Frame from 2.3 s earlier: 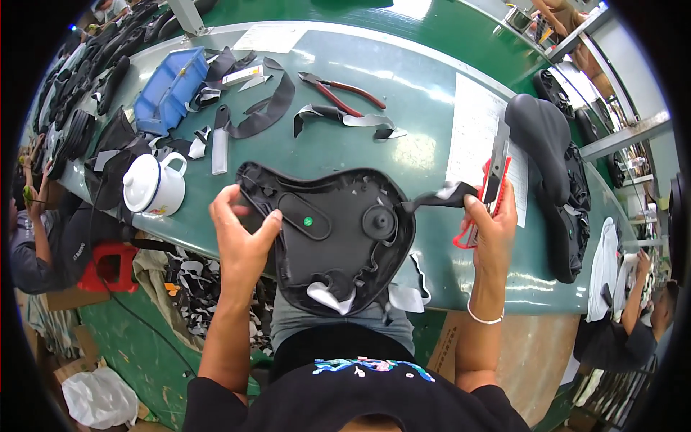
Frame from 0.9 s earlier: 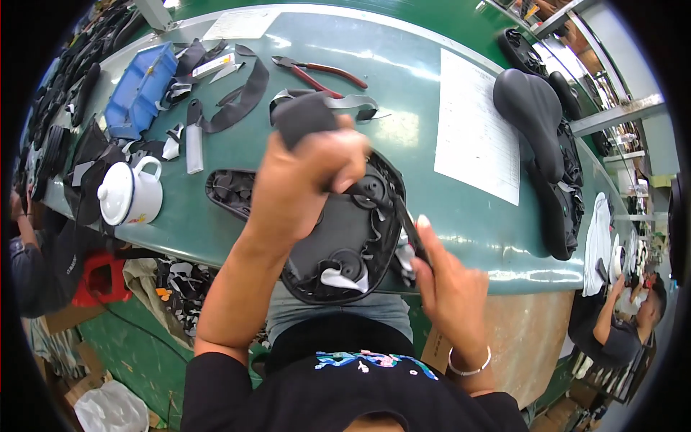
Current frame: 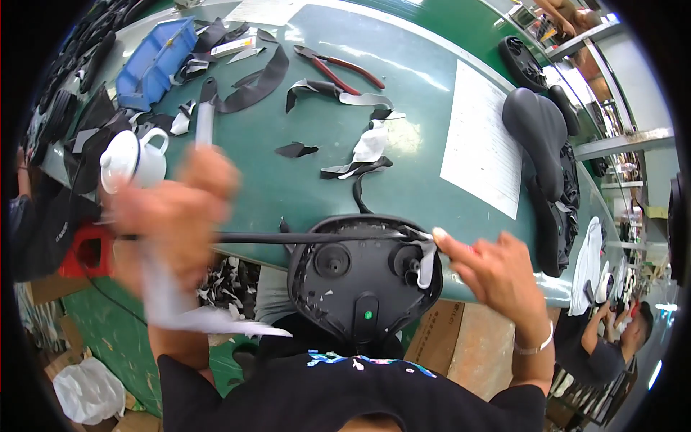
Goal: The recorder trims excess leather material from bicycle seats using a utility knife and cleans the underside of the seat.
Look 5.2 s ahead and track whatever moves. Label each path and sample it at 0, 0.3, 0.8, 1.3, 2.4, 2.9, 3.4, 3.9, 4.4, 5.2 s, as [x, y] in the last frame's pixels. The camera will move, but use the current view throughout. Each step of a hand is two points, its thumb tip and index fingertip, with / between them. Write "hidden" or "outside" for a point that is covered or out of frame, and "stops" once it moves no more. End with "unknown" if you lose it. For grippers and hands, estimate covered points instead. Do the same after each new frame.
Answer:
red utility knife: [434, 240] [447, 275] [435, 319] [499, 272] [489, 97] [465, 226] [421, 284] [488, 177] [464, 235] [423, 254]
black bicycle seat: [365, 279] [364, 288] [365, 286] [334, 60] outside hidden hidden hidden hidden hidden
black bicycle seat: [523, 62] [523, 62] [523, 62] [523, 62] [457, 36] [357, 194] [349, 215] [332, 227] [343, 228] [337, 197]
black and white leather strip: [178, 254] [367, 221] [224, 121] [230, 66] hidden hidden hidden hidden hidden hidden
black and white leather strip: hidden hidden hidden hidden hidden [421, 203] [429, 217] [443, 198] [404, 169] [362, 107]
left hand: [118, 178]/[160, 271] [349, 231]/[363, 211] [162, 72]/[184, 101] [266, 81]/[274, 87] [342, 90]/[360, 101] [360, 124]/[364, 125] [341, 165]/[335, 145] [270, 211]/[232, 179] [403, 189]/[388, 193] [374, 81]/[362, 88]
right hand: [453, 271]/[433, 241] [459, 301]/[452, 263] [431, 340]/[448, 304] [491, 281]/[516, 253] [476, 94]/[478, 89] [454, 244]/[474, 203] [409, 306]/[434, 268] [457, 195]/[480, 165] [455, 250]/[469, 209] [431, 284]/[434, 246]

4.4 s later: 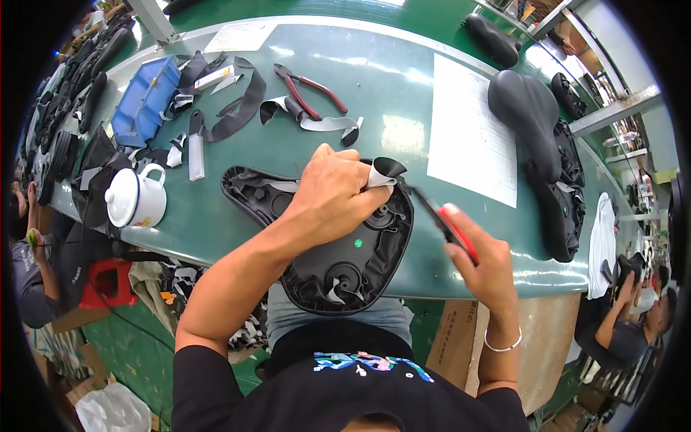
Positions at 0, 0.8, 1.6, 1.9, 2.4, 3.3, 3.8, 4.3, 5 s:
red utility knife: [451, 230] [411, 254] [425, 269] [425, 293] [407, 321] [431, 36] [479, 43] [438, 227] [404, 258]
black bicycle seat: [337, 238] [330, 210] [340, 282] [340, 282] outside stops
black bicycle seat: [491, 39] [491, 39] [491, 39] [491, 39] [491, 39] [491, 39] [402, 20] [321, 175] [309, 203]
black and white leather strip: [382, 173] [329, 121] [331, 224] [343, 182] [173, 163] hidden hidden hidden hidden
black and white leather strip: hidden hidden hidden hidden hidden hidden hidden [393, 180] [381, 202]
left hand: [383, 193]/[370, 198] [333, 95]/[328, 103] [324, 226]/[321, 208] [337, 91]/[341, 131] [121, 157]/[145, 150] [368, 142]/[346, 151] [365, 130]/[356, 151] [291, 125]/[308, 132] [277, 153]/[284, 154]
right hand: [445, 247]/[451, 203] [423, 283]/[420, 245] [447, 297]/[435, 258] [432, 320]/[432, 278] [405, 347]/[415, 307] [421, 25]/[423, 24] [468, 37]/[467, 33] [418, 250]/[429, 205] [402, 285]/[414, 243]

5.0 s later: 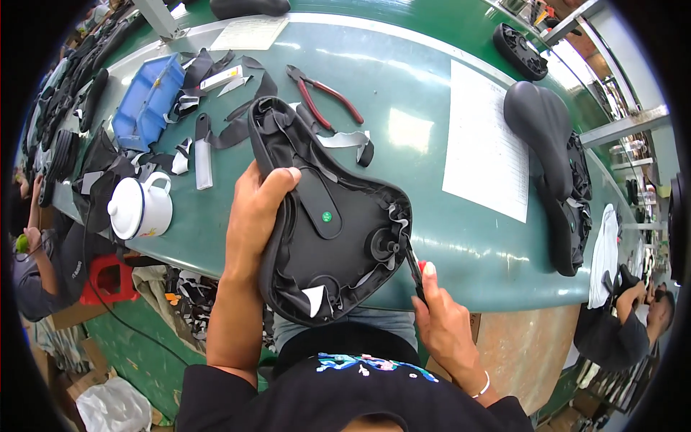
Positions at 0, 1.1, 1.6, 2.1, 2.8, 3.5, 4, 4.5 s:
red utility knife: [417, 275] [429, 243] [437, 270] [429, 296] [445, 260] [419, 227] [393, 195] [446, 217]
black bicycle seat: [329, 229] [346, 260] [355, 273] [348, 282] [348, 282] [352, 286] [353, 262] [350, 250]
black and white leather strip: [397, 221] [356, 227] [322, 151] [366, 233] [234, 158] stops
left hand: [293, 170]/[298, 167] [389, 231]/[360, 236] [338, 138]/[319, 129] [357, 206]/[339, 189] [347, 218]/[333, 216] [351, 217]/[334, 219] [335, 195]/[317, 195] [386, 217]/[393, 216]
right hand: [412, 301]/[427, 262] [440, 270]/[435, 228] [439, 292]/[446, 251] [430, 325]/[443, 284] [451, 283]/[432, 251] [428, 250]/[432, 214] [406, 214]/[407, 185] [430, 247]/[448, 203]

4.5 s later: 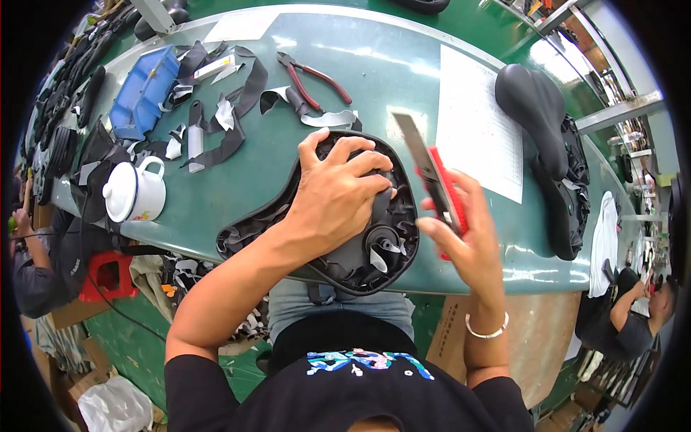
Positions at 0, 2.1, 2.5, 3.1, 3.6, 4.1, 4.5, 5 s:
red utility knife: [437, 189] [440, 213] [522, 55] outside [423, 79] [429, 216] [439, 191] [415, 273]
black bicycle seat: [337, 221] [339, 249] [454, 44] outside stops
black bicycle seat: [419, 4] [419, 4] [419, 4] outside [335, 70] [335, 172] [332, 177] [326, 219]
long white-backed leather strip: [382, 203] [281, 96] [273, 104] stops
left hand: [375, 191]/[383, 190] [276, 106]/[273, 123] [349, 141]/[333, 141] [358, 154]/[347, 155] [248, 97]/[280, 87] [291, 113]/[318, 107] [350, 106]/[346, 104] [287, 151]/[286, 148]
right hand: [421, 220]/[439, 176] [411, 254]/[445, 214] [510, 44]/[517, 52] outside [397, 94]/[400, 93] [424, 232]/[418, 196] [456, 212]/[452, 172] [413, 296]/[426, 255]

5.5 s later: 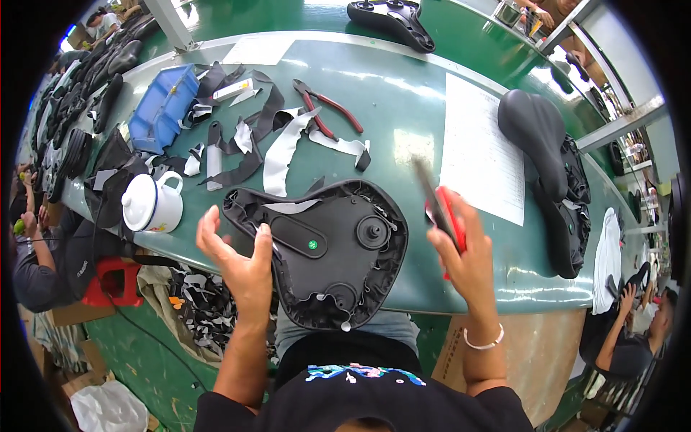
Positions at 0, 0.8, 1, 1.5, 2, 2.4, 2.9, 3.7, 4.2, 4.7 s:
red utility knife: [442, 216] [422, 303] [437, 215] [435, 208] [429, 279] [421, 237] [426, 260] [440, 295] [568, 193] [522, 163]
black bicycle seat: [333, 251] [340, 268] [344, 267] [339, 242] [336, 233] [345, 286] [347, 298] [332, 10] stops
black bicycle seat: [533, 133] [533, 133] [533, 133] [533, 133] [533, 133] [533, 133] [533, 133] [533, 133] [533, 133] [505, 107]
small curled leather scrap: [429, 217] [439, 205] [439, 205] [439, 205] [439, 205] [439, 205] [439, 205] [439, 205] [439, 205] hidden
black and white leather strip: hidden [405, 234] [407, 235] [386, 210] [295, 141] [249, 277] [345, 229] [232, 206] [343, 167] [395, 233]
left hand: [259, 217]/[236, 201] [338, 197]/[326, 196] [338, 201]/[324, 202] [373, 213]/[380, 207] [296, 134]/[305, 139] [216, 255]/[247, 284] [351, 256]/[341, 244] [311, 201]/[296, 188] [432, 198]/[425, 192] [459, 165]/[468, 119]
right hand: [425, 233]/[450, 184] [426, 324]/[439, 278] [419, 247]/[437, 195] [418, 243]/[432, 199] [443, 296]/[438, 260] [453, 258]/[430, 230] [445, 286]/[431, 246] [426, 313]/[435, 294] [559, 187]/[569, 183] [498, 175]/[512, 156]

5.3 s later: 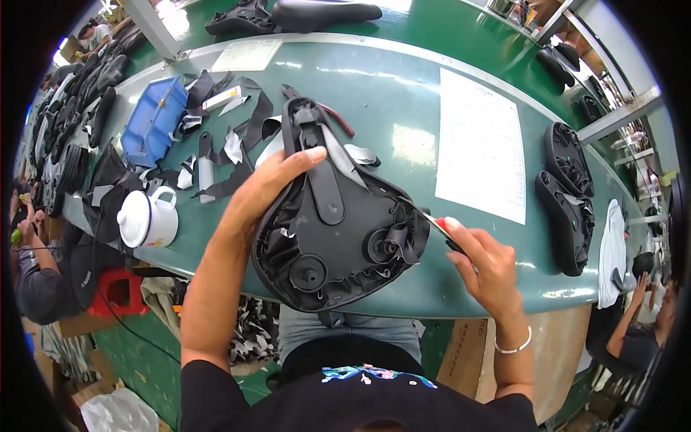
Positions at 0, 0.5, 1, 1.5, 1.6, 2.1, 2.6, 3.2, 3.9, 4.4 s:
red utility knife: [446, 232] [418, 303] [470, 177] [461, 250] [441, 248] [449, 279] [425, 228] [428, 232] [446, 270] [445, 295]
black bicycle seat: [335, 225] [333, 255] [342, 261] [348, 275] [348, 274] [347, 274] [352, 271] [348, 246] [362, 301] [347, 310]
black and white leather strip: [416, 232] [410, 231] [433, 204] [394, 216] [392, 211] [374, 228] [365, 206] [375, 176] [184, 285] [378, 305]
left hand: [324, 146]/[330, 159] [285, 204]/[289, 207] [270, 251]/[229, 231] [385, 229]/[375, 230] [384, 225]/[377, 227] [364, 228]/[348, 237] [355, 209]/[353, 223] [379, 175]/[365, 173] [89, 236]/[116, 256] [373, 314]/[369, 298]
right hand: [453, 247]/[454, 213] [417, 328]/[428, 291] [441, 206]/[456, 164] [453, 268]/[457, 225] [447, 270]/[441, 229] [447, 296]/[452, 261] [440, 261]/[428, 225] [437, 263]/[438, 231] [469, 300]/[446, 272] [456, 320]/[449, 284]

